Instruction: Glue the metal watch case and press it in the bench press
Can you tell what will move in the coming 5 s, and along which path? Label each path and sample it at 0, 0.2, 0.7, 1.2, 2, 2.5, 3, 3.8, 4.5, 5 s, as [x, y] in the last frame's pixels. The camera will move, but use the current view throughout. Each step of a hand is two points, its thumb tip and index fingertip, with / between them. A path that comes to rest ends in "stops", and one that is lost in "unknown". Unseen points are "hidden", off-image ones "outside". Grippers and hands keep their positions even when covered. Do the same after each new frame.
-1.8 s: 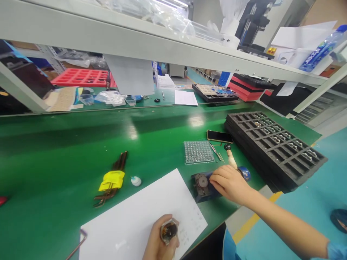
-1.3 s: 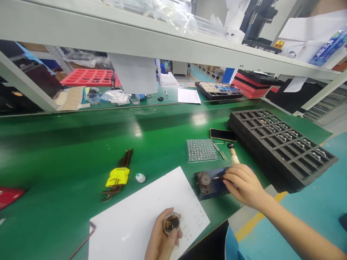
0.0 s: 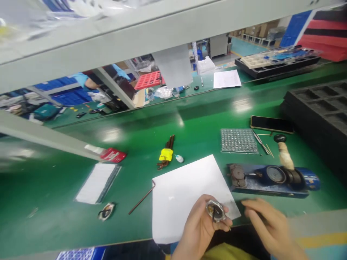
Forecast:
metal watch case: [215, 211] [194, 221] [183, 224] [198, 211] [200, 208] stops
small glue bottle with teal needle tip: [179, 159] [179, 159] [181, 162] [232, 203] [231, 207] stops
left hand: [204, 199]/[214, 206] [186, 208]/[199, 213] [178, 225]/[186, 209] [209, 221]/[196, 203] [209, 219]/[202, 200] [209, 218]/[203, 199] [210, 217]/[204, 199] [209, 219]/[203, 198] stops
right hand: [246, 207]/[240, 201] [195, 166]/[191, 164] [182, 157]/[180, 156] [228, 198]/[229, 200] [227, 206]/[225, 204] [224, 206]/[222, 204] stops

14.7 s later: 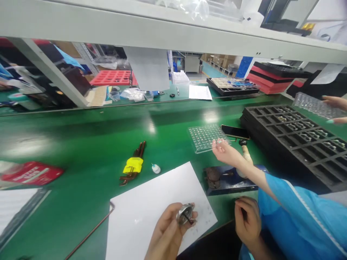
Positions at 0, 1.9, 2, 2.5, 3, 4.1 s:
metal watch case: [185, 214] [214, 175] stops
left hand: [175, 217]/[183, 208] [212, 182]/[219, 174] [212, 182]/[219, 174] [212, 184]/[216, 175] [212, 185]/[216, 176] [210, 182]/[216, 174]
right hand: [236, 206]/[232, 202] [223, 187]/[221, 184] [228, 196]/[223, 194] [236, 206]/[227, 207] [232, 208]/[222, 208] [252, 195]/[244, 193]

